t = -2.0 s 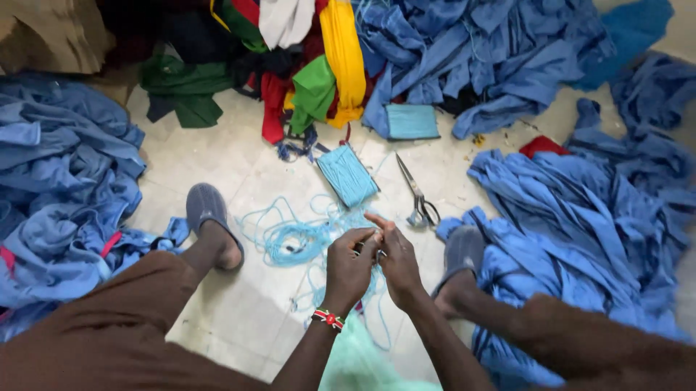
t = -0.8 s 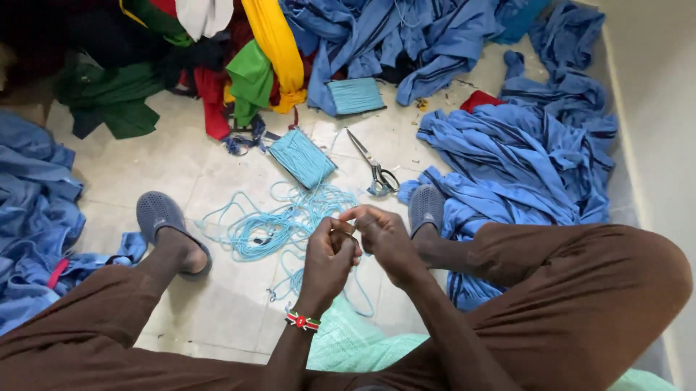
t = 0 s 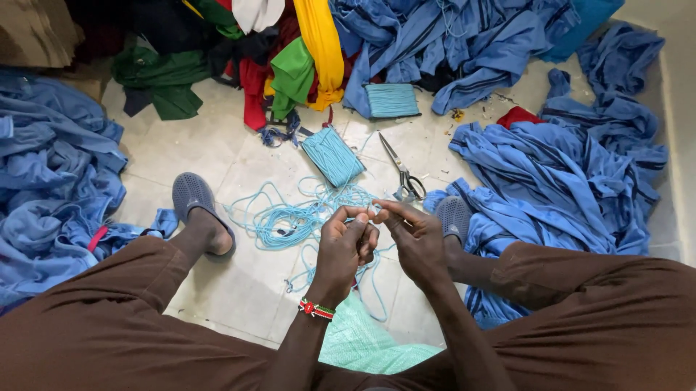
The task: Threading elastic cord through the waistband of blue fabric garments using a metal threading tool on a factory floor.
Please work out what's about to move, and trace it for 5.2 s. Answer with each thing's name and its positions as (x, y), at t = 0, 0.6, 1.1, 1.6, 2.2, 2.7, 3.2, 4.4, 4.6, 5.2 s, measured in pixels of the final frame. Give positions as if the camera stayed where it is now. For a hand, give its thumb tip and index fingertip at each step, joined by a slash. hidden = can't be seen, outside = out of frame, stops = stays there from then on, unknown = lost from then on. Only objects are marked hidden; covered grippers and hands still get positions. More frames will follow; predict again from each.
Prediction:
blue shorts with dark stripes: hidden hidden hidden hidden hidden hidden hidden (339, 100) (255, 149) (373, 152)
loose light blue cord: (304, 223) (305, 221) (304, 221) (304, 222) (307, 220) (307, 220) (333, 209) (375, 211) (348, 222) (285, 226)
metal threading tool: (368, 216) hidden hidden hidden hidden hidden hidden (442, 106) (463, 125) hidden
left hand: (361, 216)/(372, 214) (367, 216)/(375, 216) (369, 220)/(377, 222) (371, 221)/(383, 223) (364, 229)/(374, 215) (372, 231)/(379, 222) (365, 225)/(357, 208) (354, 136)/(337, 92) (242, 122)/(252, 129) (399, 190)/(368, 146)
right hand: (382, 210)/(375, 200) (378, 210)/(377, 204) (379, 216)/(375, 215) (380, 220)/(382, 214) (384, 212)/(382, 215) (391, 219)/(383, 215) (489, 166)/(493, 184) (403, 127)/(437, 123) (431, 145)/(454, 140) (420, 131)/(438, 158)

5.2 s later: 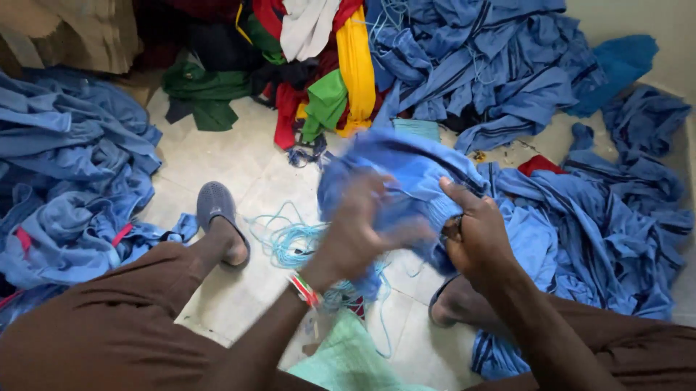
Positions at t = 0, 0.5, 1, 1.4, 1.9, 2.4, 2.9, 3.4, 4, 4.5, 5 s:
blue shorts with dark stripes: (397, 190) (389, 226) (398, 262) (393, 268) (386, 259) (372, 258) (347, 228) (360, 232) (376, 266) (370, 290) (400, 284)
loose light blue cord: (304, 248) (320, 266) (285, 228) (291, 230) (289, 227) (289, 226) (337, 290) (361, 282) (291, 224) (301, 229) (305, 237)
metal threading tool: hidden hidden (468, 198) (480, 198) (443, 211) (406, 225) (585, 137) (424, 205) (401, 230) hidden hidden
left hand: (418, 228)/(392, 184) (391, 228)/(399, 208) (393, 243)/(421, 218) (392, 260)/(416, 233) (389, 249)/(407, 217) (385, 223)/(392, 204) (336, 185)/(342, 167) (369, 226)/(390, 192) (387, 260)/(413, 209) (400, 257)/(420, 251) (416, 240)/(412, 236)
right hand: (443, 177)/(457, 203) (487, 162)/(502, 175) (439, 207)/(454, 220) (509, 169)/(489, 201) (489, 179)/(466, 217) (397, 240)/(400, 223) (576, 156)/(571, 162) (454, 195)/(433, 192) (427, 217)/(417, 227) (394, 253)/(392, 250) (395, 242)/(397, 234)

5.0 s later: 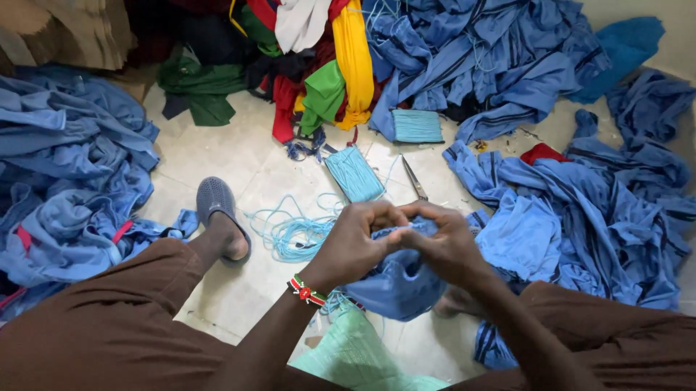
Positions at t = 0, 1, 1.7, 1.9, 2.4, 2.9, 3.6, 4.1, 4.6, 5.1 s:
blue shorts with dark stripes: (397, 277) (412, 252) (398, 242) (387, 228) (399, 261) (402, 253) (407, 260) (398, 233) (405, 245) (408, 247)
loose light blue cord: (299, 234) (300, 232) (286, 235) (279, 232) (294, 234) (289, 235) (299, 234) (290, 234) (296, 234) (302, 233)
left hand: (412, 232)/(408, 228) (374, 231)/(387, 206) (362, 194)/(366, 217) (374, 190)/(370, 207) (399, 222)/(407, 213) (402, 222)/(405, 223) (404, 228)/(408, 233) (386, 196)/(382, 217) (415, 195)/(408, 235) (407, 214)/(398, 254)
right hand: (391, 236)/(393, 226) (417, 210)/(423, 210) (453, 190)/(436, 221) (439, 210)/(446, 185) (391, 223)/(395, 200) (401, 216)/(405, 191) (419, 206)/(419, 223) (474, 205)/(488, 226) (453, 219)/(427, 198) (460, 211)/(464, 189)

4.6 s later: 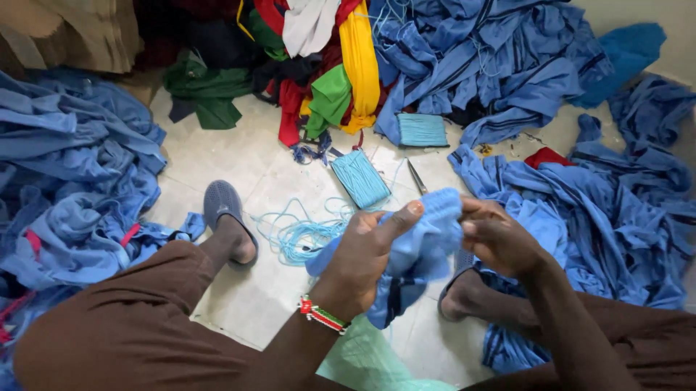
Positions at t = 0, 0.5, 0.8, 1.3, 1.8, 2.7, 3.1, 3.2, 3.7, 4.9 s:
blue shorts with dark stripes: (413, 250) (414, 252) (408, 235) (368, 216) (345, 211) (392, 289) (402, 262) (399, 275) (409, 244) (403, 231)
loose light blue cord: (304, 237) (309, 236) (293, 235) (367, 295) (380, 259) (301, 238) (303, 239) (304, 238) (295, 237) (292, 240)
left hand: (425, 201)/(418, 240) (416, 219)/(406, 259) (396, 201)/(394, 223) (357, 162)/(348, 206) (318, 151)/(323, 179) (392, 233)/(404, 228) (391, 237)/(405, 224) (405, 239)/(412, 233) (373, 236)/(395, 215) (354, 188)/(349, 234)
right hand: (461, 225)/(434, 203) (465, 217)/(469, 195) (457, 234)/(469, 205) (384, 244)/(412, 230) (586, 167)/(582, 174) (390, 241)/(391, 219) (441, 219)/(454, 229) (422, 223)/(424, 219) (437, 210)/(441, 207) (471, 195)/(461, 212)

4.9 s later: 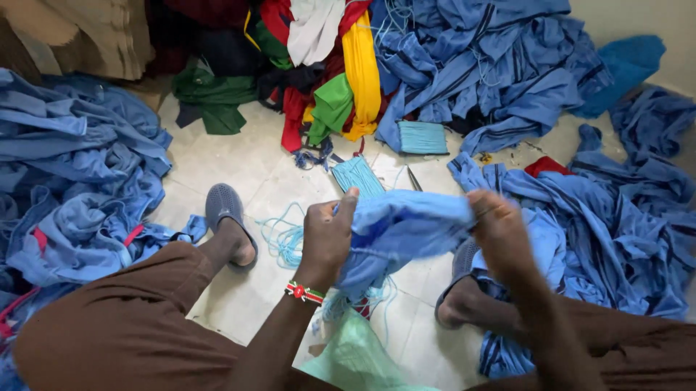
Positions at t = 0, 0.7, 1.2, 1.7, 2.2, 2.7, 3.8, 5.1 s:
blue shorts with dark stripes: (397, 234) (388, 275) (393, 280) (392, 264) (404, 261) (397, 280) (377, 281) (377, 275)
loose light blue cord: (288, 241) (301, 240) (298, 239) (298, 243) (299, 244) (302, 238) (304, 243) (312, 245)
left hand: (349, 191)/(344, 235) (391, 228)/(397, 235) (379, 246)/(386, 215) (396, 241)/(397, 238) (379, 251)/(399, 239) (392, 221)/(396, 241) (398, 225)/(401, 230) (394, 260)/(370, 283)
right hand: (463, 199)/(453, 215) (404, 253)/(405, 226) (387, 237)/(391, 225) (402, 222)/(403, 207) (429, 219)/(436, 224) (407, 222)/(413, 230) (401, 214)/(385, 223) (497, 192)/(478, 201)

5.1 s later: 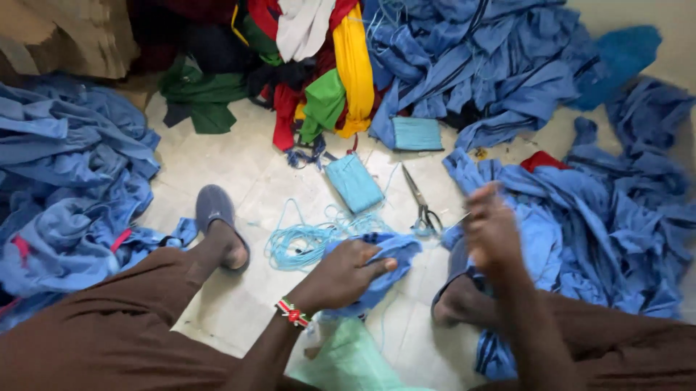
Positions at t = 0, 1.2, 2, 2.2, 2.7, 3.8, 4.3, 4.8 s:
blue shorts with dark stripes: (375, 272) (373, 266) (374, 267) (356, 252) (334, 249) (358, 249) stops
loose light blue cord: (310, 241) (289, 240) (292, 245) (292, 245) (292, 245) (308, 211) (307, 215) (302, 227)
large metal scissors: (421, 204) (421, 204) (421, 204) (421, 204) (421, 204) (419, 197) (413, 191) (395, 217)
left hand: (392, 256)/(368, 280) (362, 237)/(375, 211) (368, 244)/(360, 237) (324, 212)/(323, 213) (256, 183)/(255, 190) (347, 220)/(350, 231) (305, 224)/(307, 237) (278, 227)/(284, 231)
right hand: (498, 185)/(479, 195) (394, 245)/(415, 232) (384, 240)/(392, 232) (402, 240)/(410, 230) (403, 293)/(410, 287) (424, 231)/(436, 226) (422, 209)/(427, 209) (401, 226)/(404, 231)

